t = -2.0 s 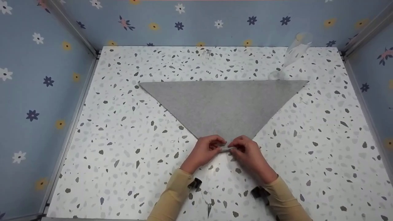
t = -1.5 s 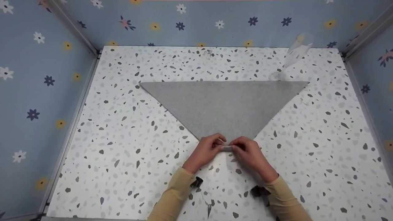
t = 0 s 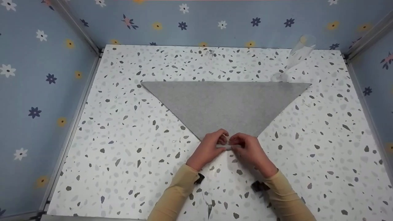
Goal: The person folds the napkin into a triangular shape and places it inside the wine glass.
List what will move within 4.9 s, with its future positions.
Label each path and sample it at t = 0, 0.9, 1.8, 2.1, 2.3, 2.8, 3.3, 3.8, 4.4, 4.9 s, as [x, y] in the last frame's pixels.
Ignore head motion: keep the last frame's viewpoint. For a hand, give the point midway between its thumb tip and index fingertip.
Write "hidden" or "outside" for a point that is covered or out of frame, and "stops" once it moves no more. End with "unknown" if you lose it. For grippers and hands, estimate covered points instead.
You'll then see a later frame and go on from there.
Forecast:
left hand: [224, 139] [222, 135] [221, 136] [221, 137] [220, 138] [222, 136] [221, 135] [221, 136] [221, 135] [219, 132]

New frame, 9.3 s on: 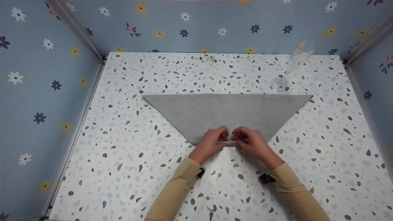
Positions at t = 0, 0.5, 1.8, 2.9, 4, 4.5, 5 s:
left hand: [221, 136] [222, 134] [221, 131] [221, 134] [222, 128] stops

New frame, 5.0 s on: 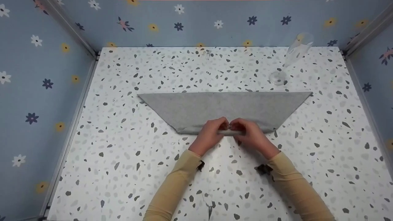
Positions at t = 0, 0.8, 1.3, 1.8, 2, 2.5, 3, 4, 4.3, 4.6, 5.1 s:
grey cloth napkin: [226, 112] [226, 116] [226, 117] [226, 117] [226, 117] [226, 116] [226, 115] [226, 120] stops

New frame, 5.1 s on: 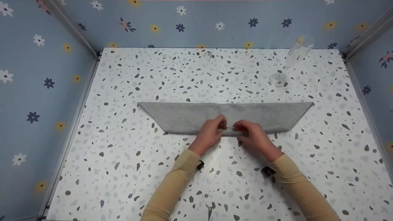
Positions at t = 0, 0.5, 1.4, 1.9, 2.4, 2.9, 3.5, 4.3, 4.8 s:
grey cloth napkin: [228, 120] [228, 120] [228, 123] [230, 122] [230, 122] [229, 122] [228, 121] [228, 128] [227, 127]

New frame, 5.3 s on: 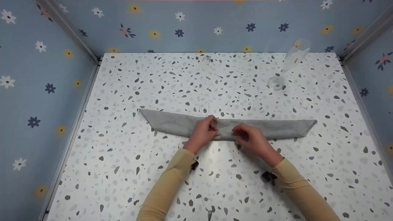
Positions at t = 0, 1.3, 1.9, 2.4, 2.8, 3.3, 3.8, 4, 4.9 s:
left hand: [215, 125] [218, 128] [218, 126] [217, 125] [217, 124] [218, 124] [218, 120] [217, 118] [217, 117]
right hand: [229, 133] [228, 130] [229, 127] [231, 128] [230, 128] [229, 126] [229, 123] stops

